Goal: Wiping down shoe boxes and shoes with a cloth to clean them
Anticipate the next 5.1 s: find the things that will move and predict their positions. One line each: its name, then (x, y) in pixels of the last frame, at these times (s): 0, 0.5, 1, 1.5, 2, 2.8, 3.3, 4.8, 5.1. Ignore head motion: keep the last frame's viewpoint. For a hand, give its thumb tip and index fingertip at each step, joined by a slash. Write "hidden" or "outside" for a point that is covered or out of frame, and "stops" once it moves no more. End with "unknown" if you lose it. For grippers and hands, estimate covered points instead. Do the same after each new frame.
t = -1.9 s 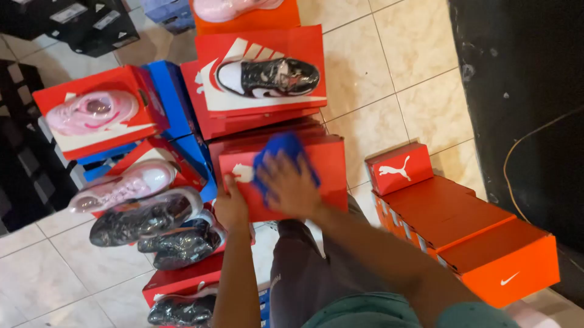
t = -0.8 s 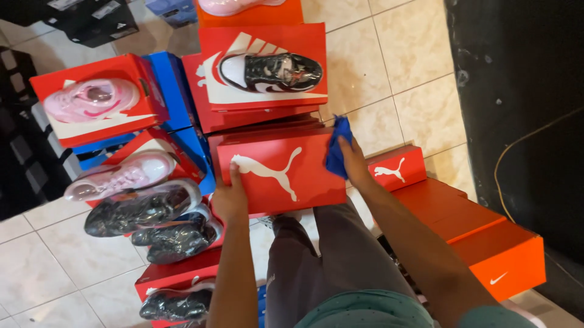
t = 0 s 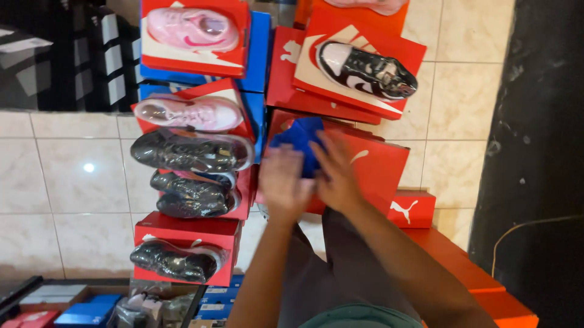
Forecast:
blue cloth: (297, 144) (283, 139) (275, 158) (327, 216) (316, 222) (338, 223) (325, 218) (417, 92) (349, 65)
red Puma shoe box: (339, 170) (332, 166) (335, 179) (314, 191) (314, 193) (318, 189) (336, 191) (333, 146) (340, 145)
left hand: (316, 174)/(302, 151) (280, 128)/(275, 129) (287, 168)/(267, 155) (341, 218)/(334, 213) (326, 224)/(313, 221) (346, 227)/(335, 221) (350, 216)/(324, 214) (413, 110)/(419, 90) (372, 91)/(365, 76)
right hand: (316, 170)/(308, 142) (330, 175)/(351, 142) (331, 180)/(349, 139) (322, 187)/(332, 147) (324, 184)/(334, 149) (328, 182)/(335, 148) (381, 149)/(364, 131) (413, 168)/(409, 135) (413, 169)/(410, 137)

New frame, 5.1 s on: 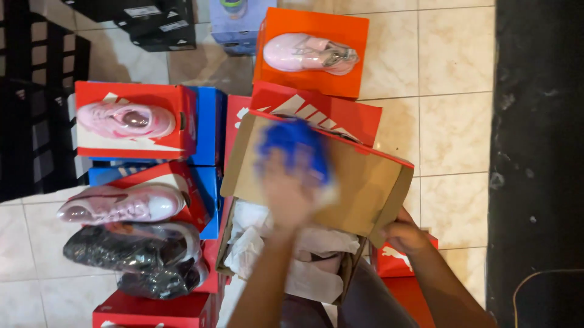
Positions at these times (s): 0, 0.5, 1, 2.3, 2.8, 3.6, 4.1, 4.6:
blue cloth: (294, 149) (294, 154) (276, 139) (373, 173) (375, 181) (233, 312) (221, 296) (400, 314)
red Puma shoe box: (306, 214) (314, 211) (311, 212) (312, 210) (313, 199) (294, 252) (300, 255) (443, 286)
left hand: (321, 174)/(312, 159) (320, 184)/(313, 162) (302, 159)/(293, 139) (371, 197)/(378, 174) (361, 202)/(365, 181) (235, 295)/(213, 262) (220, 268)/(212, 265) (391, 297)/(386, 285)
right hand: (386, 236)/(381, 199) (393, 240)/(384, 204) (391, 241)/(382, 208) (393, 239)/(382, 207) (399, 231)/(387, 205) (352, 270)/(368, 246) (370, 289)/(378, 256) (482, 297)/(485, 276)

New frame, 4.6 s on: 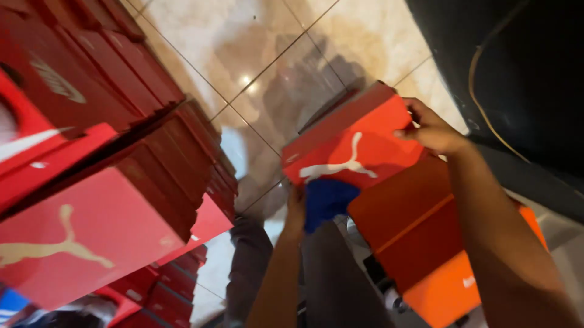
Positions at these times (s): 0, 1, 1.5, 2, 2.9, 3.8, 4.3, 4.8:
blue cloth: (327, 200) (342, 180) (257, 231) (158, 245) outside outside outside outside
red Puma shoe box: (351, 148) (348, 133) (355, 114) stops
red Puma shoe box: (205, 223) (205, 223) (177, 233) (152, 242) outside outside outside outside
left hand: (308, 191)/(303, 178) (326, 174)/(323, 171) (248, 225)/(247, 234) (137, 246)/(127, 250) outside outside outside outside
right hand: (395, 137)/(395, 105) (378, 118)/(381, 98) (273, 163)/(267, 156) (187, 205)/(196, 182) outside/(224, 304) outside/(157, 291) outside outside

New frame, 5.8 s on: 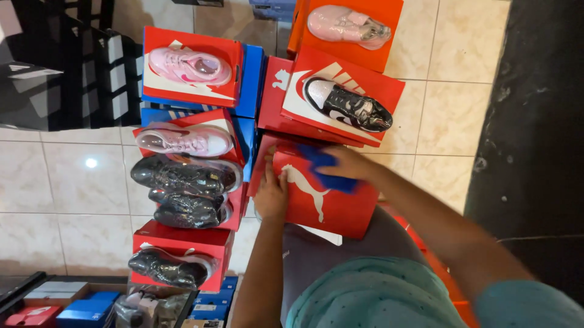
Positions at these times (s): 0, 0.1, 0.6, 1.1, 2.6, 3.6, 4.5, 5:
blue cloth: (327, 169) (364, 178) (315, 164) (295, 158) (358, 161) (382, 182) (294, 165) (275, 188)
red Puma shoe box: (324, 194) (323, 193) (325, 192) (324, 195) (330, 180) (324, 179) (333, 178) (330, 175)
left hand: (284, 172)/(269, 163) (284, 172)/(268, 162) (284, 173)/(270, 166) (281, 172)/(267, 160) (292, 156)/(279, 153) (300, 154)/(277, 157) (324, 175)/(314, 151) (271, 170)/(269, 168)
right hand: (319, 174)/(321, 156) (352, 179)/(352, 162) (315, 173)/(311, 154) (291, 166)/(287, 150) (343, 181)/(353, 155) (381, 174)/(384, 166) (332, 163)/(344, 138) (318, 172)/(345, 139)

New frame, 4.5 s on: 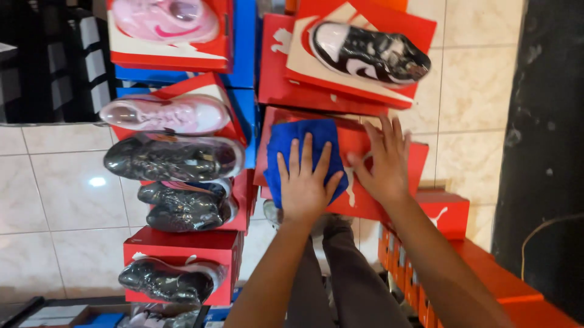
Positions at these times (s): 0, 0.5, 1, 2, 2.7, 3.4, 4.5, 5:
blue cloth: (304, 157) (280, 185) (284, 157) (335, 234) (347, 250) (275, 169) (326, 196) (303, 102)
red Puma shoe box: (351, 171) (346, 167) (340, 172) (306, 199) (301, 196) (320, 200) (340, 199) (333, 160)
left hand: (340, 168)/(328, 139) (276, 164)/(272, 162) (279, 142)/(273, 137) (321, 233)/(307, 228) (322, 250)/(316, 236) (266, 136)/(257, 147) (329, 203)/(290, 180) (343, 113)/(326, 92)
right hand: (350, 153)/(364, 122) (331, 165)/(362, 123) (330, 166)/(358, 128) (301, 186)/(307, 148) (298, 182)/(303, 146) (305, 188)/(308, 145) (447, 167)/(392, 142) (416, 176)/(412, 137)

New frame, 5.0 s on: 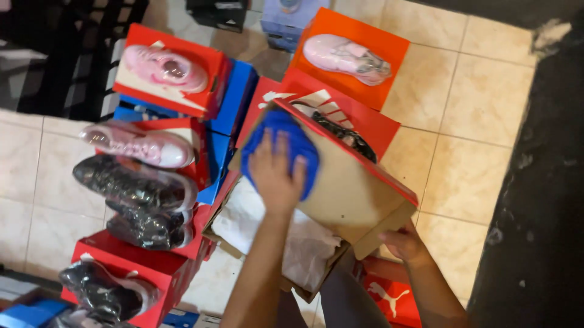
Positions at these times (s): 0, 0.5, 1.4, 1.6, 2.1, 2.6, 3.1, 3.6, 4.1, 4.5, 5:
blue cloth: (281, 150) (285, 144) (294, 148) (345, 172) (356, 179) (363, 189) (353, 184) (359, 188) outside (231, 254) outside
red Puma shoe box: (310, 205) (309, 204) (310, 203) (308, 202) (310, 205) (309, 206) (305, 201) (316, 199) (299, 246) (292, 231) (375, 293)
left hand: (314, 168)/(303, 147) (316, 162)/(309, 141) (325, 165)/(324, 143) (361, 206)/(359, 186) (372, 213)/(379, 188) (378, 215)/(381, 191) (369, 211)/(377, 186) (362, 208)/(371, 197) outside (237, 226)/(228, 208) (295, 313)/(297, 285)
right hand: (383, 241)/(388, 204) (385, 240)/(387, 202) (390, 235)/(391, 199) (388, 234)/(390, 199) (389, 234)/(389, 198) (386, 232)/(385, 198) (382, 229)/(382, 193) (401, 231)/(402, 197) (362, 318)/(363, 263) (333, 261)/(352, 240) (437, 327)/(440, 294)

